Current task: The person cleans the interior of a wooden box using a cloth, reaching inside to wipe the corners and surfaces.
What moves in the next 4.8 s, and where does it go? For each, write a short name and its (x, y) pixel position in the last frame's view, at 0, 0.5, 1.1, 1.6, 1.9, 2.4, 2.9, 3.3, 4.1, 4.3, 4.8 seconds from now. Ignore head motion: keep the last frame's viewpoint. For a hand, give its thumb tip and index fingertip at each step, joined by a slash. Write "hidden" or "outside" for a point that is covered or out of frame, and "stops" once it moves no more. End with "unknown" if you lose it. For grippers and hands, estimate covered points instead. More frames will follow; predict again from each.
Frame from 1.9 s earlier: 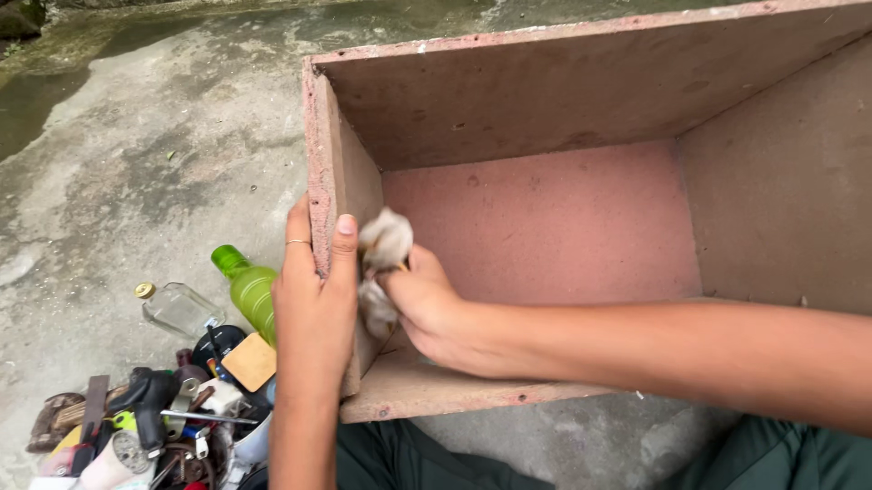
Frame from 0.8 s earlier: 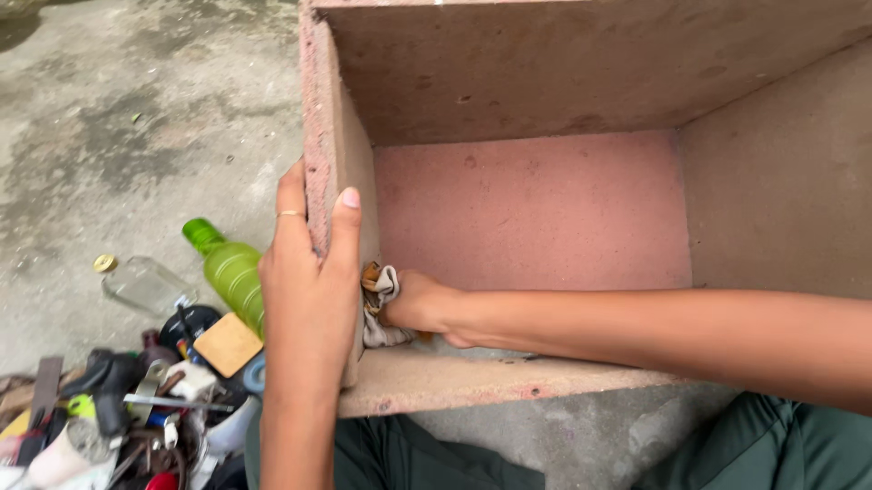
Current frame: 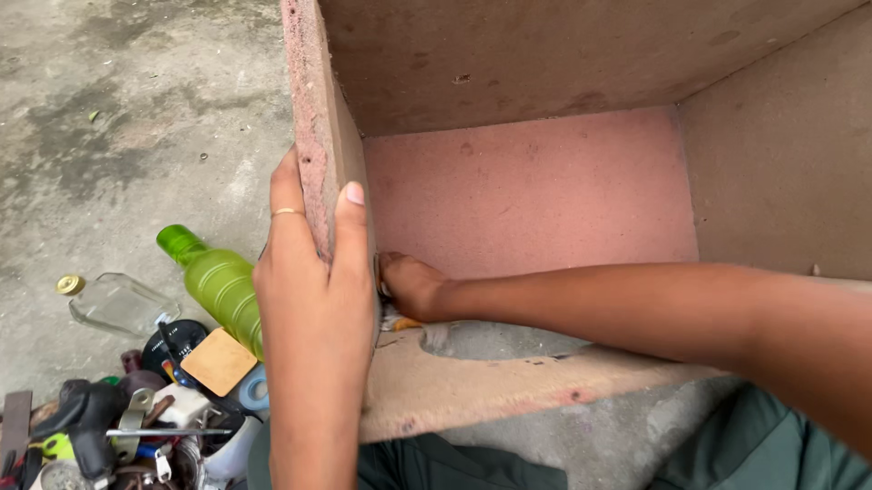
white and orange cloth: (399, 317) (402, 315) (399, 343) (521, 348) (390, 345) (612, 348) (410, 383) (643, 330) (578, 348) (721, 315) (721, 321)
open wooden box with pink bottom: (559, 191) (571, 192) (590, 193) (597, 198) (602, 192) (617, 189) (623, 191) (618, 191) (608, 185) stops
left hand: (346, 191)/(302, 151) (345, 191)/(304, 149) (344, 199)/(300, 153) (344, 197)/(298, 153) (344, 197)/(298, 157) (339, 188)/(297, 149) (338, 187)/(293, 148) (335, 190)/(287, 155) (330, 196)/(285, 168) (334, 194)/(278, 160) (592, 244)/(585, 225)
right hand: (398, 293)/(388, 271) (403, 327)/(391, 310) (387, 381)/(368, 351) (529, 402)/(474, 377) (385, 391)/(384, 361) (608, 361)/(539, 372) (463, 387)/(402, 371) (673, 334)/(580, 332) (608, 359)/(529, 356) (786, 321)/(677, 327) (818, 328)/(689, 332)

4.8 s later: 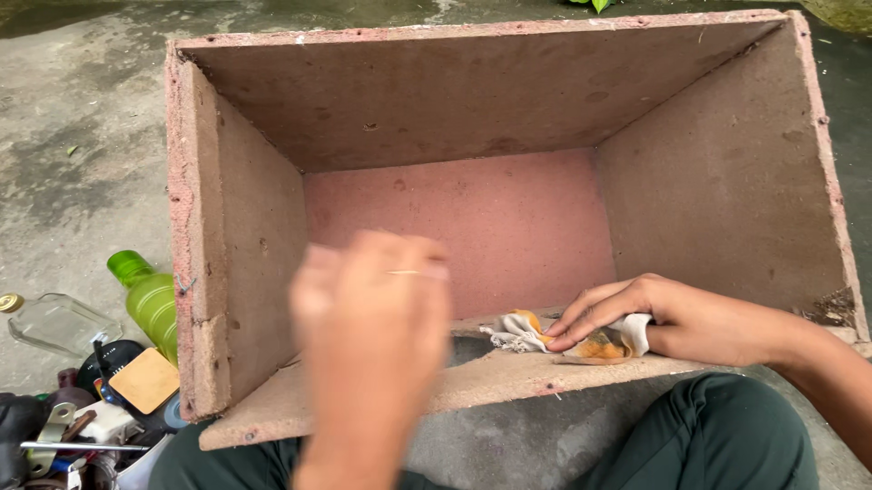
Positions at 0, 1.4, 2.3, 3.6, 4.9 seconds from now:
white and orange cloth: (579, 340) (615, 323) (498, 321) (480, 292) (483, 296)
open wooden box with pink bottom: (484, 218) (479, 231) (467, 220) (448, 213) (445, 217)
left hand: (423, 269)/(423, 253) (441, 295)/(425, 249) (435, 311)/(422, 268) (462, 333)/(448, 282) (455, 321)/(444, 277)
right hand: (657, 346)/(550, 350) (646, 335)/(608, 334) (529, 313)/(493, 299) (495, 291)/(487, 290) (498, 295)/(489, 295)

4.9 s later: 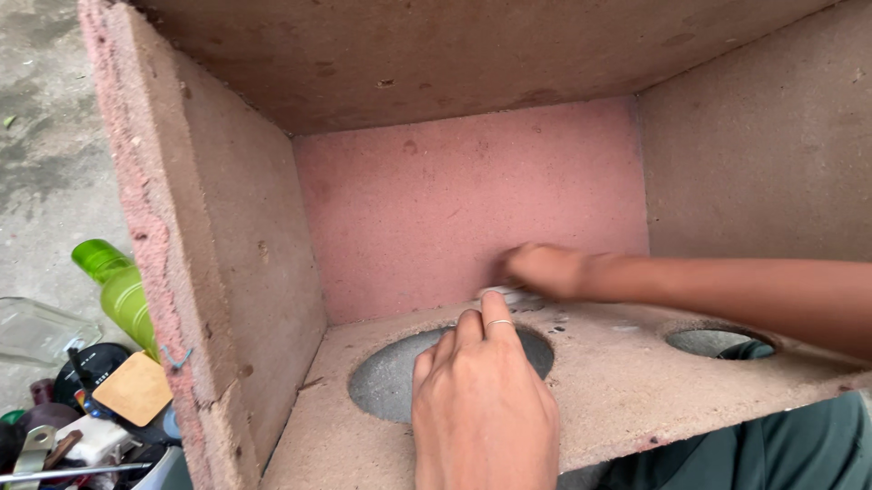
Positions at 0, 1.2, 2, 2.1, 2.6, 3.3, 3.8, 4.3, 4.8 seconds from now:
white and orange cloth: (507, 293) (527, 298) (671, 371) (724, 350) (693, 358) (794, 314) (768, 333) (675, 287) (704, 304)
open wooden box with pink bottom: (484, 218) (501, 212) (521, 226) (518, 229) (529, 235) (537, 235) (515, 219) (490, 210) (497, 199)
left hand: (504, 357)/(484, 295) (494, 336)/(452, 284) (509, 339)/(480, 304) (513, 332)/(489, 309) (515, 333)/(497, 317) (570, 346)/(530, 346) (696, 448)/(635, 354) (645, 446)/(623, 346) (665, 446)/(636, 339)
right hand: (526, 291)/(514, 291) (550, 298)/(538, 300) (671, 400)/(664, 378) (724, 386)/(712, 359) (699, 374)/(697, 360) (821, 322)/(813, 307) (796, 329)/(753, 316) (684, 289)/(659, 282) (734, 314)/(673, 292)

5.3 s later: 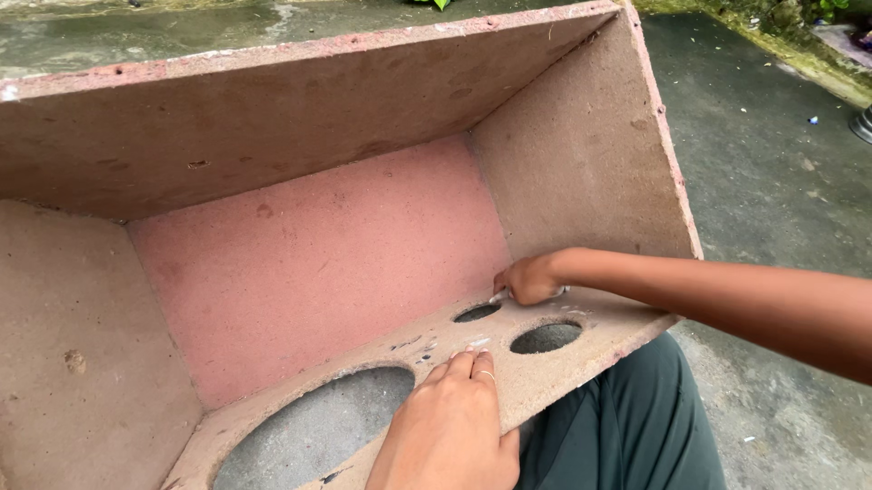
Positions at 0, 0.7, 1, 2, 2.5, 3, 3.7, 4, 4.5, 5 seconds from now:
white and orange cloth: (501, 295) (461, 307) (451, 310) (412, 324) (455, 298) (493, 278) (574, 225) (564, 161) (606, 289) (598, 293)
open wooden box with pink bottom: (324, 259) (326, 247) (334, 239) (333, 247) (329, 247) (324, 259) (334, 259) (335, 258) (337, 259) (340, 267)
left hand: (508, 432)/(477, 347) (507, 449)/(477, 350) (505, 449)/(479, 350) (484, 398)/(483, 357) (483, 397)/(480, 356) (480, 391)/(479, 353) (469, 356)/(469, 339) (469, 352)/(468, 341) (469, 377)/(472, 359) (531, 426)/(467, 358)
right hand: (517, 302)/(497, 294) (489, 325)/(486, 318) (518, 316)/(503, 316) (412, 317)/(408, 319) (460, 301)/(459, 291) (504, 278)/(491, 273) (612, 216)/(612, 208) (601, 179)/(614, 167) (623, 283)/(614, 276) (614, 289)/(606, 281)

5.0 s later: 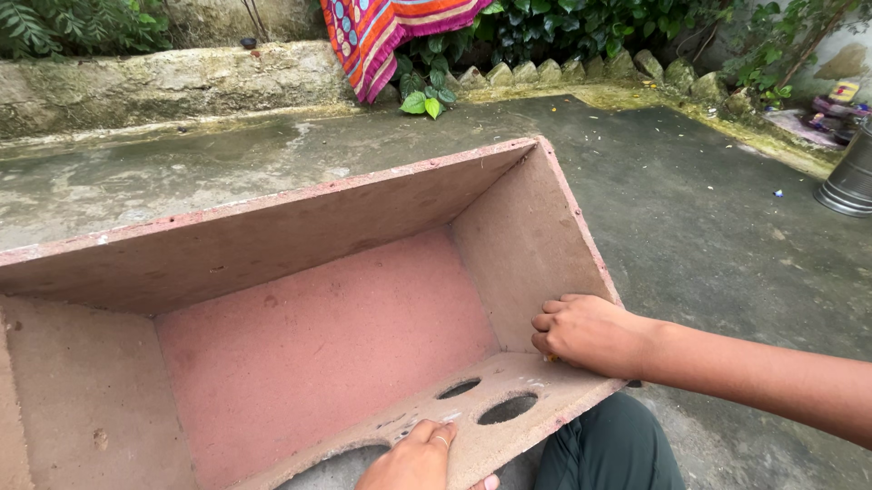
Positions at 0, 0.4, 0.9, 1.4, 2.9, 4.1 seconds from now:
open wooden box with pink bottom: (324, 340) (322, 339) (324, 341) (324, 341) (310, 302) (318, 301)
left hand: (492, 483)/(441, 423) (491, 483)/(437, 403) (493, 456)/(430, 369) (433, 352)/(399, 273) (343, 200)/(322, 174) (326, 201)/(312, 175)
right hand: (560, 352)/(554, 345) (559, 351)/(554, 346) (557, 352)/(553, 349) (561, 353)/(560, 350) (556, 339)/(543, 330) (570, 328)/(566, 323)

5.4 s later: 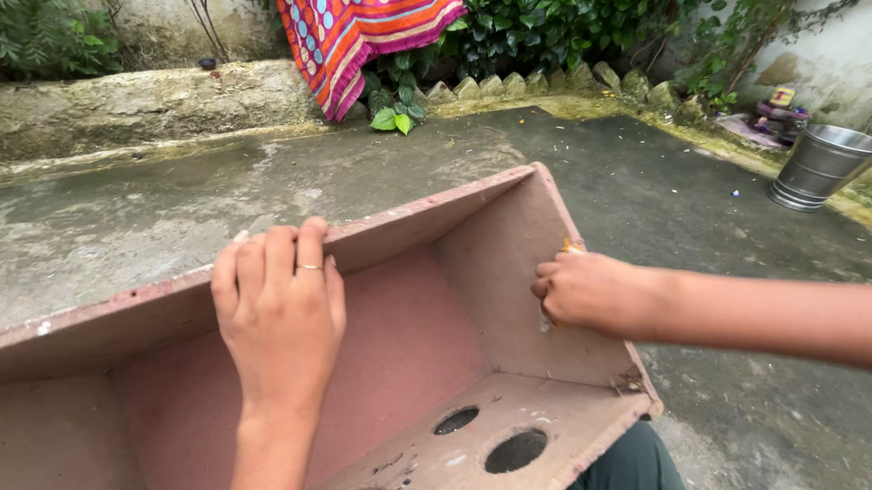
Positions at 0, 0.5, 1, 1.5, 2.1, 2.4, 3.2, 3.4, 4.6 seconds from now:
white and orange cloth: (559, 286) (572, 310) hidden hidden hidden hidden (459, 289) (460, 291) hidden
open wooden box with pink bottom: (313, 374) (303, 364) (303, 373) (287, 365) (283, 359) (282, 364) (309, 387) (308, 391) (315, 387)
left hand: (328, 259)/(313, 227) (327, 261)/(322, 223) (325, 262)/(324, 221) (326, 259)/(324, 217) (325, 257)/(330, 218) (322, 258)/(327, 219) (323, 254)/(321, 212) stops
right hand: (571, 310)/(567, 309) (580, 342)/(572, 337) (530, 317)/(524, 311) (478, 282)/(465, 272) (476, 273)/(469, 266) (502, 339)/(494, 335) (487, 316)/(480, 316) (487, 315)/(482, 315) (516, 329)/(498, 321)

